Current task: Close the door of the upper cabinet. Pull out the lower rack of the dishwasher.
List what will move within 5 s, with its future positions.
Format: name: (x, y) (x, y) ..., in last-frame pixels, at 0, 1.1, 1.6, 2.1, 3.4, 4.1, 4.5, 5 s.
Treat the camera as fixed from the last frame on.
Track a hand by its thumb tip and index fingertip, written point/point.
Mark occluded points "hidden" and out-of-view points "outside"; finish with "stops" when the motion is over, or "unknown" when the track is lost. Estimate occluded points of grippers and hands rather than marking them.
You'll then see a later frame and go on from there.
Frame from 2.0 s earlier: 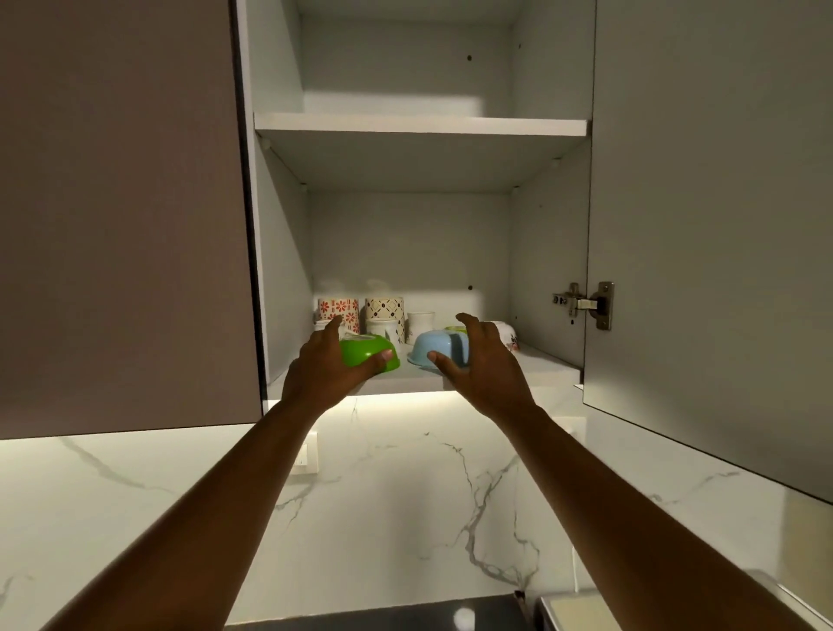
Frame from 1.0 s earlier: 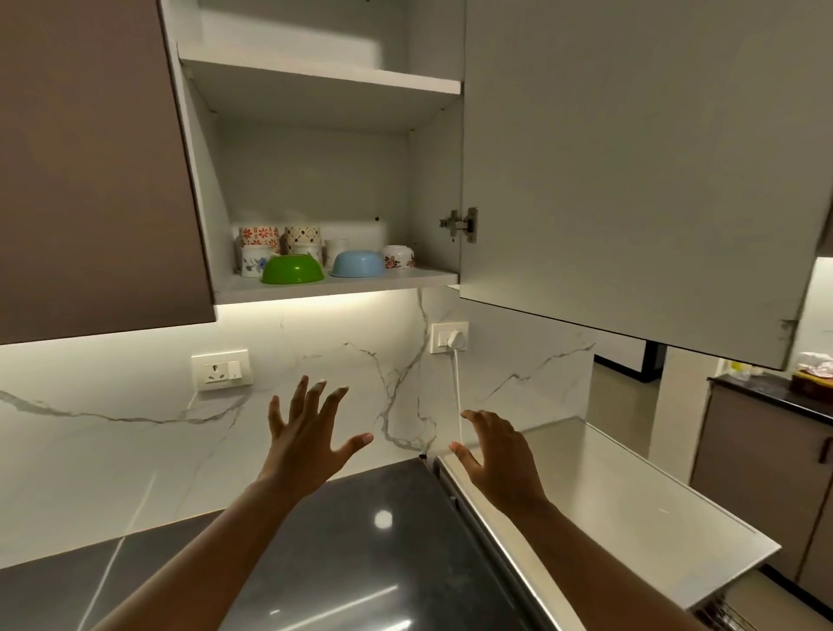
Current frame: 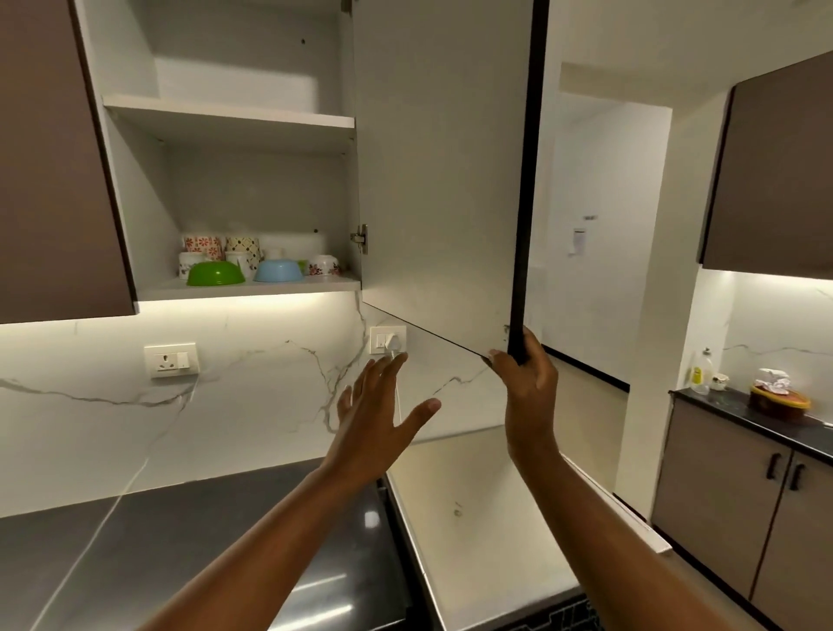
upper cabinet door with drawing: (445, 169) (271, 187) (269, 186) (285, 181) (301, 277) (301, 277) (301, 277) hidden
left hand: (433, 400)/(401, 350) (166, 352)/(159, 331) (134, 323)/(145, 314) (174, 317)/(184, 314) (206, 355)/(197, 340) (251, 589)/(258, 560) outside outside
right hand: (490, 347)/(500, 324) (181, 339)/(201, 301) (194, 350)/(178, 303) (199, 338)/(186, 300) (219, 367)/(222, 336) (312, 562)/(322, 520) outside outside

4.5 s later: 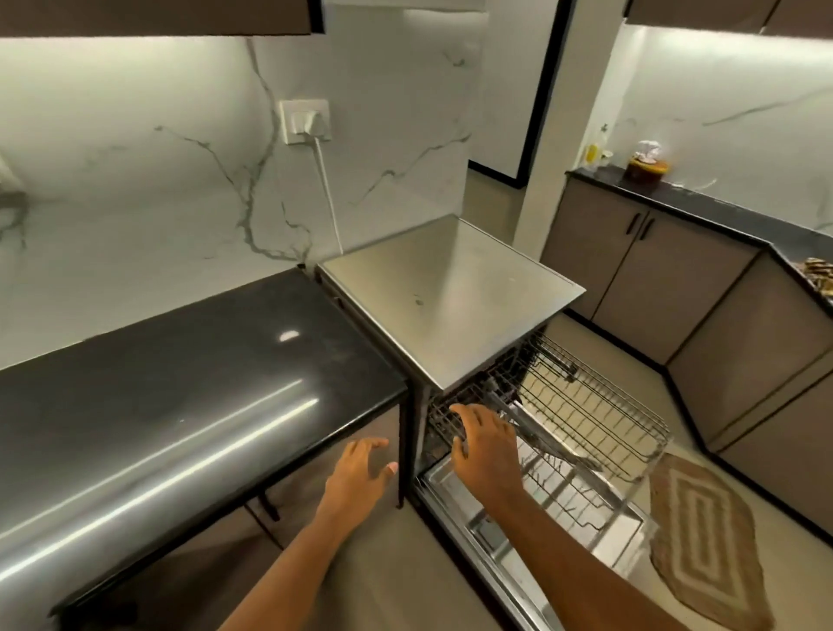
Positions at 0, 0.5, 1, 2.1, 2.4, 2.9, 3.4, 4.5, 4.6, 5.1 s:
upper dishwasher rack: (560, 429) (560, 429) (560, 429) (560, 429) (560, 429) (567, 436) (550, 421) (481, 365) (482, 365) (490, 369)
left hand: (393, 464)/(385, 442) (606, 508)/(588, 486) (649, 512)/(627, 483) (661, 537)/(615, 510) (658, 563)/(609, 530) (640, 566)/(606, 532) (609, 537)/(579, 514) (504, 415)/(463, 392) (505, 417)/(464, 393) (504, 441)/(484, 427)
right hand: (457, 439)/(455, 406) (641, 509)/(630, 472) (702, 532)/(679, 489) (691, 490)/(657, 463) (681, 509)/(645, 476) (670, 524)/(642, 480) (643, 507)/(619, 463) (519, 398)/(501, 363) (518, 400)/(502, 363) (528, 415)/(511, 398)

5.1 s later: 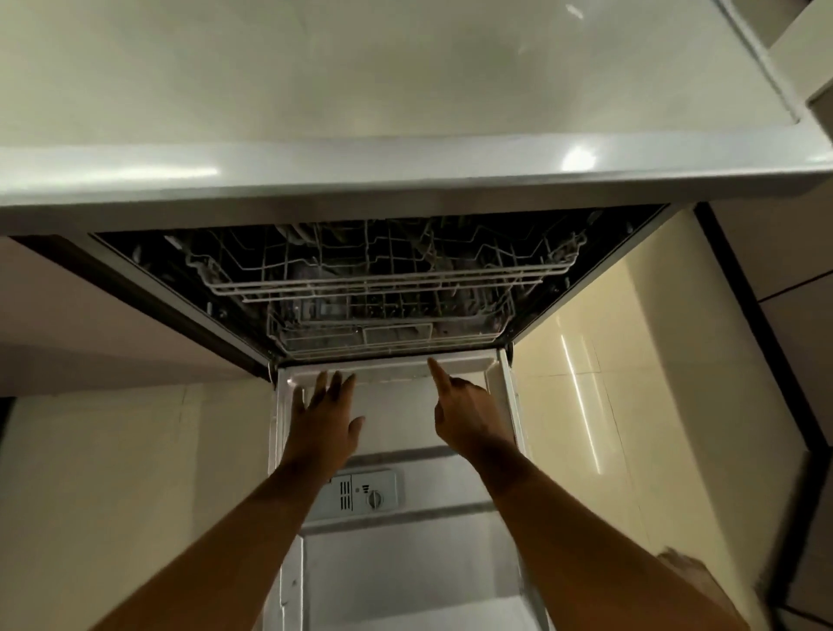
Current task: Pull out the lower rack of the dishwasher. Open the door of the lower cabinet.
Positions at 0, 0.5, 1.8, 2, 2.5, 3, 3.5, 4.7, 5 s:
lower dishwasher rack: (388, 325) (391, 323) (407, 496) (406, 493) (415, 479) stops
left hand: (362, 413)/(349, 367) (386, 377)/(382, 321) outside outside outside outside unknown
right hand: (443, 400)/(435, 350) (425, 379)/(419, 321) outside outside outside outside unknown

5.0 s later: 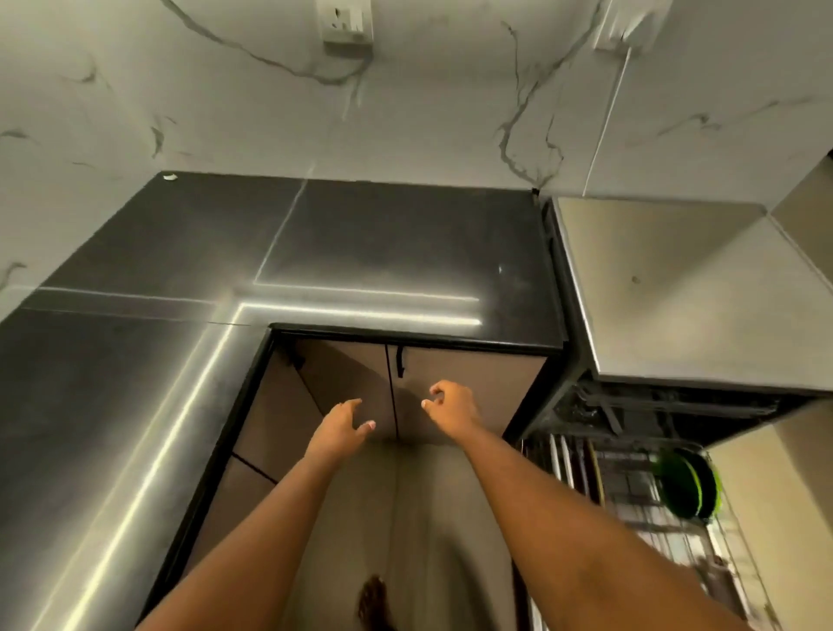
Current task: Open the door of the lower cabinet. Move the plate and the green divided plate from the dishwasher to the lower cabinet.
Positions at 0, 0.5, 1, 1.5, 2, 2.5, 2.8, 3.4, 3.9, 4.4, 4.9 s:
lower cabinet door with black handle: (462, 384) (462, 384) (463, 396) (474, 419) (520, 452) (547, 454) (550, 452) (554, 458) stops
left hand: (373, 424)/(358, 399) (375, 395)/(363, 378) (380, 400)/(363, 379) (416, 436)/(413, 420) (546, 525)/(529, 511) (610, 533)/(598, 533) (624, 534)/(608, 531) (603, 587)/(586, 561) outside/(672, 628) outside/(719, 630) (732, 579)/(703, 562)
right hand: (423, 403)/(431, 394) (403, 382)/(409, 360) (391, 388)/(401, 370) (434, 479)/(432, 445) (547, 553)/(538, 510) (602, 554)/(595, 518) (613, 559)/(608, 508) (653, 589)/(647, 563) outside outside (787, 590)/(784, 587)

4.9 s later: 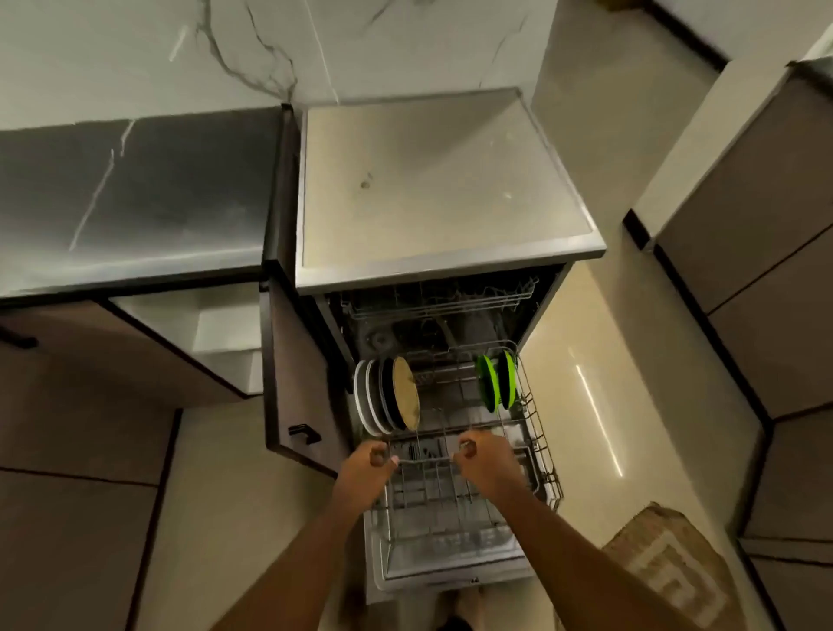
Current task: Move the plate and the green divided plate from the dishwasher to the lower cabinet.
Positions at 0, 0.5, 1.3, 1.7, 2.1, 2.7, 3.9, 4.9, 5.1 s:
tan speckled plate: (406, 393) (405, 389) (410, 401) (419, 470) (397, 505) (384, 536) (384, 541) hidden hidden
grey speckled plate: (389, 396) (389, 396) (389, 396) (389, 396) (389, 396) (391, 388) (408, 472) (387, 485) (386, 486)
left hand: (398, 456)/(389, 448) (393, 432)/(390, 424) (379, 405)/(389, 415) (384, 450)/(393, 456) (352, 482)/(369, 486) (313, 505)/(343, 505) (375, 472)/(390, 475) (348, 468)/(364, 479) (347, 470)/(363, 479)
right hand: (454, 454)/(459, 451) (401, 407)/(406, 401) (409, 413)/(410, 409) (399, 495)/(402, 490) (397, 441)/(395, 434) (392, 400)/(390, 394) (398, 545)/(386, 528) (369, 404)/(373, 400) (365, 405)/(370, 400)

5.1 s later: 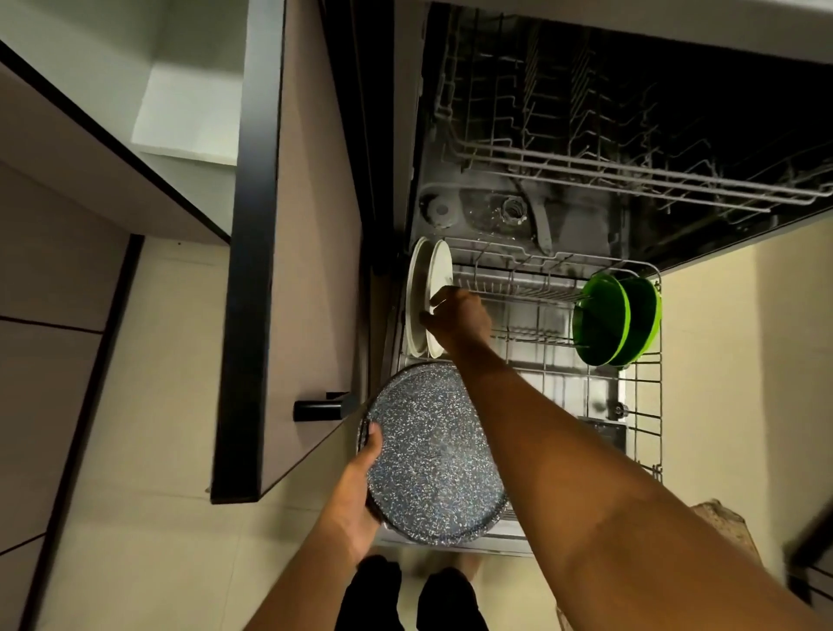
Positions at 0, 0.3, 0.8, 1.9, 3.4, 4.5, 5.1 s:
grey speckled plate: (433, 453) (436, 455) (474, 480) hidden hidden hidden hidden
white plate: (440, 289) (453, 303) (550, 431) (439, 460) hidden (401, 413) hidden
white plate: (418, 297) (418, 297) (418, 297) (418, 297) (510, 462) (502, 441) (505, 457)
left hand: (383, 430)/(401, 437) (386, 435)/(407, 436) (422, 438)/(449, 442) (396, 450)/(408, 447) (417, 428)/(467, 450) (435, 443)/(452, 432) (477, 431)/(475, 423)
right hand: (421, 314)/(429, 306) (452, 320)/(460, 316) (540, 486)/(550, 450) (455, 363)/(455, 359) (496, 565)/(489, 559) (633, 454)/(645, 437) (612, 436)/(611, 408)

